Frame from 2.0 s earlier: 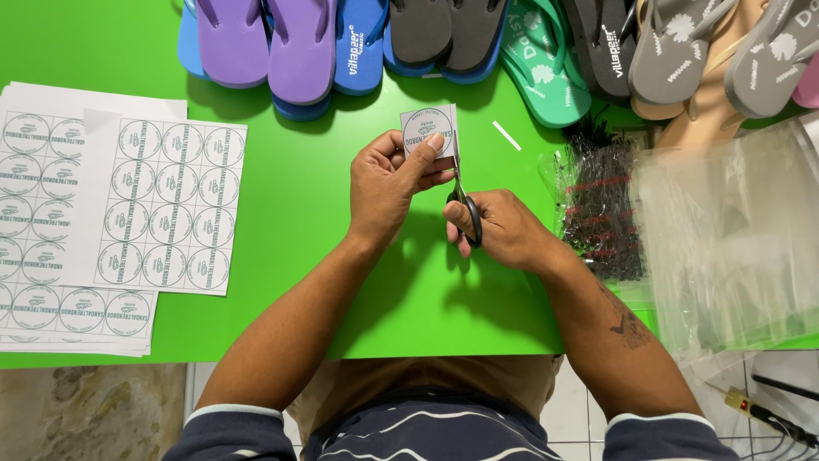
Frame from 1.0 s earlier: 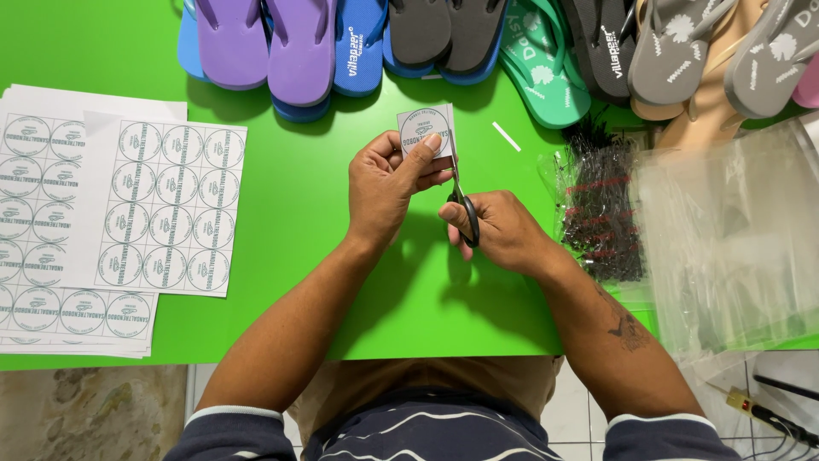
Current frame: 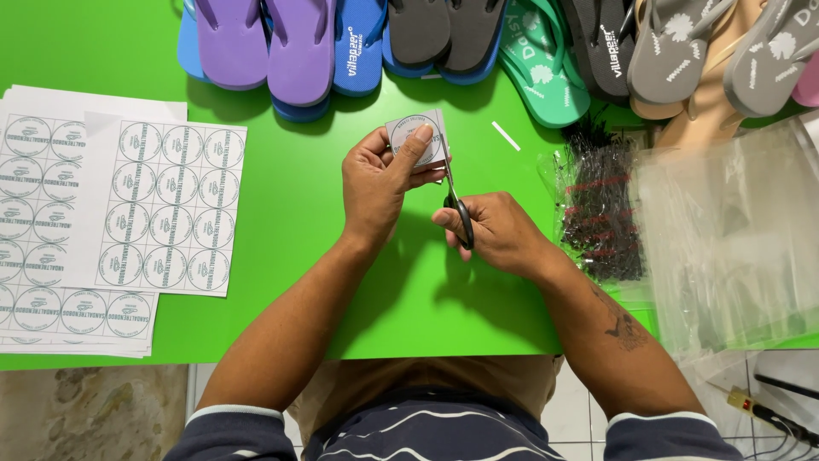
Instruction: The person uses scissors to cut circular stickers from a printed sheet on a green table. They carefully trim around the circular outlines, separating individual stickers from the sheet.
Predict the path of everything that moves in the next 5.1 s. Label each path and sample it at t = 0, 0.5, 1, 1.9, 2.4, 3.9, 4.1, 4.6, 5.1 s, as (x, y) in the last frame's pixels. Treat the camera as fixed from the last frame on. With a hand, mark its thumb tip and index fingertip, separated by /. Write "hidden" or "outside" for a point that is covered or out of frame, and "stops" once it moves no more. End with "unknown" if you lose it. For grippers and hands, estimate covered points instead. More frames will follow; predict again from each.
small stack of square-cut stickers: (416, 138) (421, 143) (421, 144) (420, 145) (424, 152) (423, 151) (423, 151) (425, 157) (428, 158)
left hand: (427, 128)/(420, 141) (433, 135)/(425, 147) (433, 135)/(425, 146) (430, 131)/(424, 142) (436, 137)/(430, 149) (436, 136)/(428, 150) (434, 133)/(427, 146) (441, 134)/(433, 144) (439, 141)/(429, 150)

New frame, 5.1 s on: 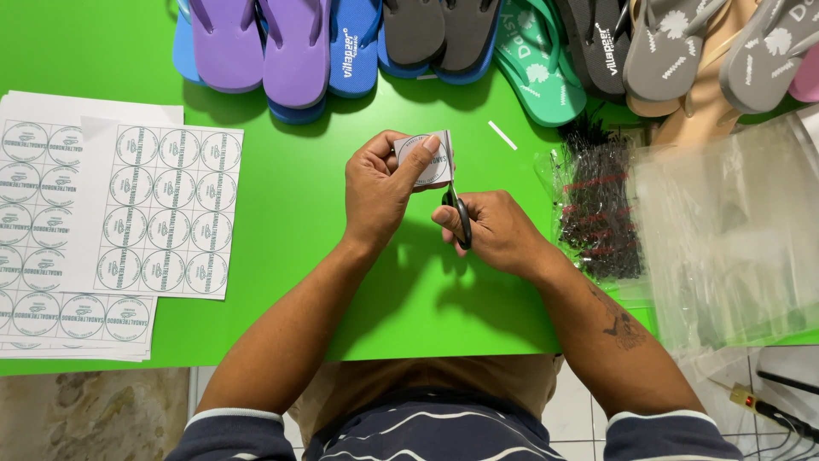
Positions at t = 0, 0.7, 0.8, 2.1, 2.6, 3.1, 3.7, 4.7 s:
black-handled scissors: (453, 192) (453, 191) (452, 192) (454, 190) (454, 189) (456, 190) (512, 167) (549, 164)
small stack of square-cut stickers: (424, 159) (422, 158) (422, 158) (425, 162) (425, 162) (424, 162) (432, 162) (468, 162)
left hand: (434, 141)/(425, 150) (436, 138)/(426, 147) (438, 137)/(428, 146) (438, 141)/(430, 147) (438, 141)/(430, 147) (438, 139)/(432, 142) (441, 144)/(433, 144) (460, 156)/(446, 152)
right hand: (432, 206)/(447, 242) (432, 204)/(448, 242) (432, 205)/(448, 242) (432, 203)/(446, 241) (431, 203)/(448, 241) (430, 200)/(450, 240) (451, 176)/(470, 169) (480, 163)/(515, 144)

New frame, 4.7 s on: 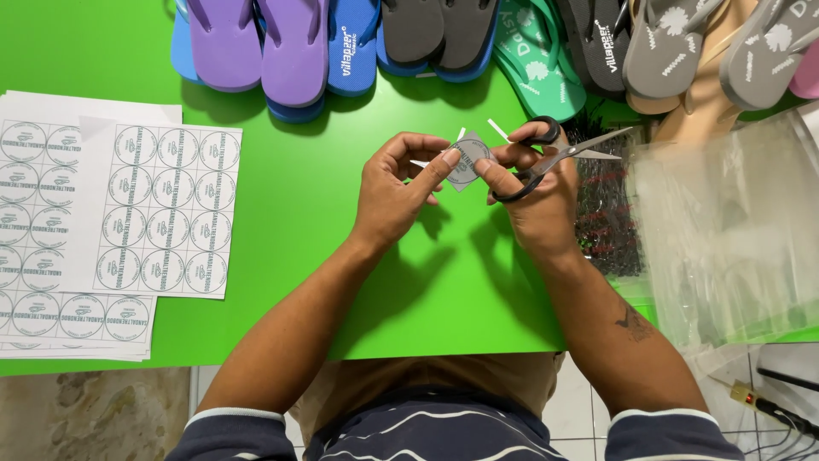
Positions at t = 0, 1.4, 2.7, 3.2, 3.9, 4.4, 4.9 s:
black-handled scissors: (548, 161) (544, 155) (491, 177) (479, 180) stops
small stack of square-cut stickers: (466, 160) (423, 156) stops
trimmed sheet of twelve circular stickers: (155, 207) (155, 207) (155, 207) (155, 207) (160, 212) (256, 215) (261, 221)
thin white paper strip: (459, 137) (459, 137) (485, 130) stops
left hand: (457, 154)/(444, 150) (424, 147)/(401, 171) (426, 176)/(399, 135) (423, 175)/(400, 146) (305, 181)/(228, 151) (328, 199)/(262, 150) (284, 180)/(213, 167)
right hand: (478, 161)/(513, 142) (479, 154)/(510, 137) (442, 187)/(466, 159) (430, 197)/(453, 166) stops

